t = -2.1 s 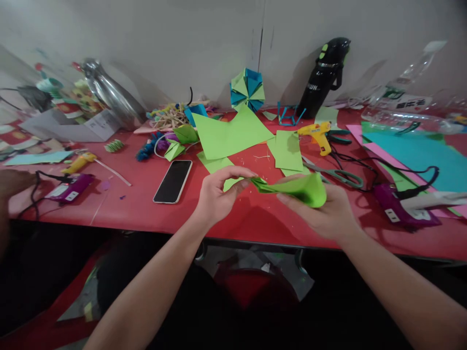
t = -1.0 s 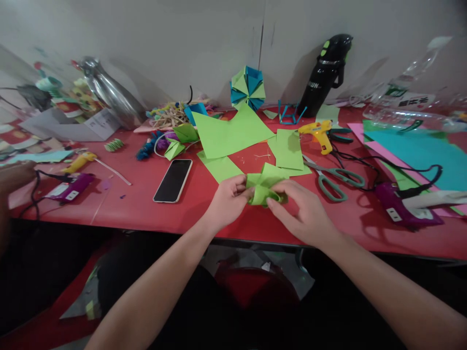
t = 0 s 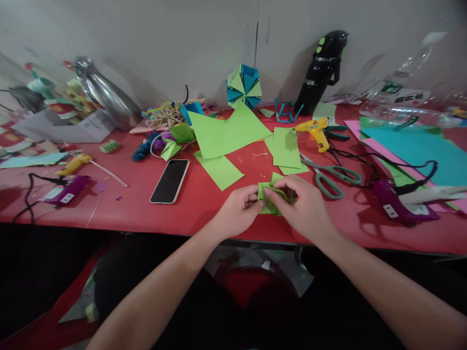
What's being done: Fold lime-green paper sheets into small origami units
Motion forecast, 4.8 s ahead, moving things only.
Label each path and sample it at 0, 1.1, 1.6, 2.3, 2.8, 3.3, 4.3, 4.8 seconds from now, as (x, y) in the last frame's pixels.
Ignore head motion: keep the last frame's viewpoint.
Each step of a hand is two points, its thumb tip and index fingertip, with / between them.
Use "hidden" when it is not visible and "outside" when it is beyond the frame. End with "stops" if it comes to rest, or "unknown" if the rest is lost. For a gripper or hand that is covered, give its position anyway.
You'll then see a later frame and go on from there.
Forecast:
folded lime-green origami paper: (271, 195) (269, 196) (266, 191) (266, 197) (270, 193) (269, 193) (265, 213) (264, 214)
left hand: (271, 202)/(276, 200) (265, 196)/(269, 187) (253, 195)/(262, 195) (259, 197)/(265, 198) (257, 200)/(270, 204) (258, 202)/(271, 205) (267, 199)/(274, 192) (265, 198)/(272, 195)
right hand: (268, 191)/(276, 197) (277, 186)/(275, 184) (283, 194)/(279, 188) (276, 200)/(273, 195) (282, 202)/(275, 204) (280, 200)/(275, 202) (272, 201)/(274, 200) (270, 203)/(273, 205)

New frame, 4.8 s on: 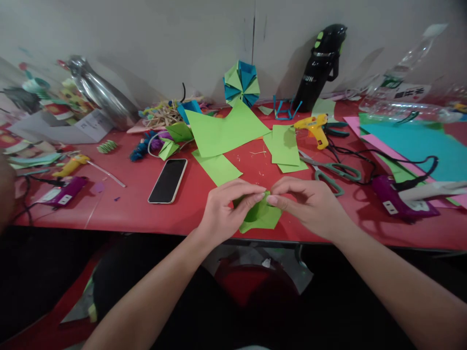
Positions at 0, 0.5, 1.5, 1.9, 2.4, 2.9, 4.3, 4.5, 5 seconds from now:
folded lime-green origami paper: (261, 213) (261, 210) (260, 211) (259, 209) (256, 209) (256, 207) (259, 210) (259, 212) (259, 198)
left hand: (263, 197)/(270, 193) (264, 198)/(268, 196) (265, 198)/(265, 198) (262, 198)/(265, 199) (264, 199)/(261, 194) (262, 198)/(259, 193) (263, 197)/(264, 198) (265, 199)/(266, 198) (256, 199)/(256, 182)
right hand: (268, 202)/(271, 203) (267, 205)/(269, 206) (267, 207)/(268, 207) (268, 205)/(262, 195) (273, 198)/(271, 200) (271, 202)/(264, 198) (267, 203)/(265, 200) (269, 200)/(267, 202) (282, 193)/(281, 197)

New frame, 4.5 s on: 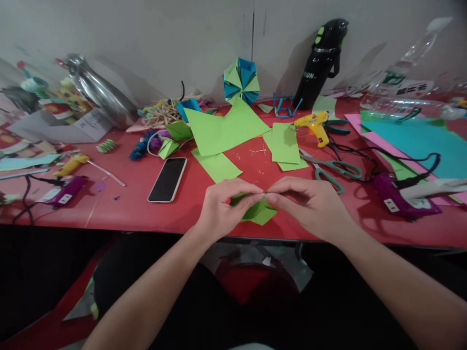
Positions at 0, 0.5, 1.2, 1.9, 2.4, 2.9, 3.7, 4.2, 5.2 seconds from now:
folded lime-green origami paper: (259, 210) (258, 197) (254, 197) (261, 185) (252, 183) (251, 178) (249, 183) (248, 185) (252, 221)
left hand: (265, 197)/(265, 196) (255, 198)/(256, 180) (248, 191)/(249, 183) (260, 215)/(257, 175) (240, 174)/(241, 180) (231, 167)/(233, 170) (246, 177)/(242, 174) (247, 179)/(239, 176) (261, 206)/(258, 197)
right hand: (268, 198)/(266, 200) (281, 191)/(281, 195) (279, 190)/(279, 193) (288, 177)/(286, 180) (278, 179)/(279, 181) (281, 177)/(280, 179) (279, 178)/(273, 179) (275, 181)/(271, 183) (267, 201)/(268, 206)

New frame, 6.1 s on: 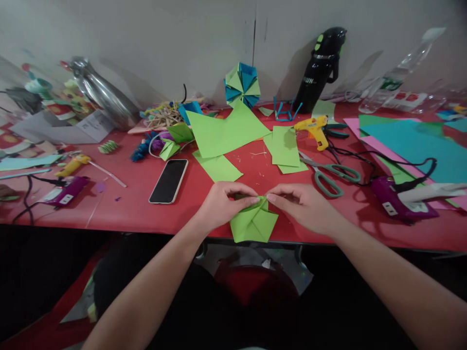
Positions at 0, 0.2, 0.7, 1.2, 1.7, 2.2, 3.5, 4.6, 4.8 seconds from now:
folded lime-green origami paper: (254, 220) (255, 222) (253, 216) (255, 197) (260, 188) (261, 187) (267, 214) (270, 217) (271, 218)
left hand: (262, 200)/(260, 200) (263, 201)/(261, 201) (255, 195)/(251, 189) (264, 207)/(266, 189) (249, 203)/(266, 201) (247, 207)/(268, 204) (266, 213)/(266, 212) (271, 206)/(266, 207) (270, 204)/(266, 206)
right hand: (267, 198)/(265, 204) (265, 201)/(265, 206) (268, 196)/(271, 202) (285, 197)/(278, 199) (285, 204)/(279, 193) (285, 203)/(275, 197) (278, 204)/(277, 208) (279, 206)/(277, 212) (279, 207)/(278, 212)

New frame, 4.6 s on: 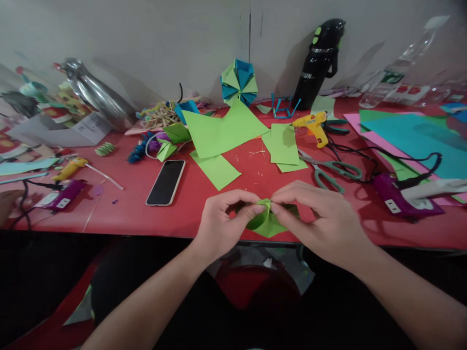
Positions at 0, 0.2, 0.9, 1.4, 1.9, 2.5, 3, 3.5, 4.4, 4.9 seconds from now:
folded lime-green origami paper: (268, 219) (268, 220) (267, 221) (264, 221) (262, 222) (263, 226) (258, 193) (257, 187) (248, 187) (243, 188)
left hand: (268, 208)/(263, 209) (268, 206)/(264, 207) (262, 203)/(264, 205) (261, 203)/(262, 209) (260, 201)/(258, 210) (263, 208)/(263, 214) (255, 207)/(251, 176) (244, 181)/(244, 179) (243, 180)/(243, 181) (247, 181)/(234, 171)
right hand: (276, 208)/(274, 213) (277, 208)/(276, 214) (277, 207)/(274, 211) (274, 207)/(273, 212) (273, 208)/(273, 216) (270, 210)/(270, 215) (285, 183)/(285, 189) (284, 178)/(285, 185) (278, 179)/(275, 189) (267, 191)/(274, 206)

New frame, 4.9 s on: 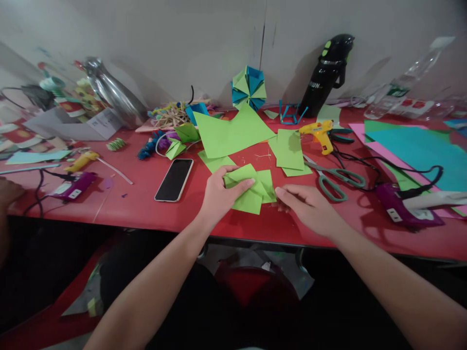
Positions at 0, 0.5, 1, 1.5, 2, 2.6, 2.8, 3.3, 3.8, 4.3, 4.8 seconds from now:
folded lime-green origami paper: (251, 189) (258, 184) (258, 177) (260, 174) (269, 178) (270, 179) (270, 179) (268, 178) (265, 178) (272, 193) (270, 197)
left hand: (255, 181)/(242, 171) (256, 182)/(250, 172) (254, 180)/(249, 172) (268, 191)/(269, 194) (274, 198)/(272, 193) (277, 199)/(275, 195) (274, 199)/(272, 195) (270, 199)/(267, 196) (267, 199)/(263, 196) (271, 214)/(269, 211) (267, 216)/(269, 208)
right hand: (274, 192)/(279, 207) (273, 189)/(278, 208) (272, 189)/(272, 208) (271, 192)/(271, 208) (283, 184)/(284, 186) (285, 182)/(284, 185) (283, 184)/(286, 195) (280, 187)/(284, 196) (279, 192)/(289, 203) (280, 190)/(280, 194) (284, 191)/(288, 195)

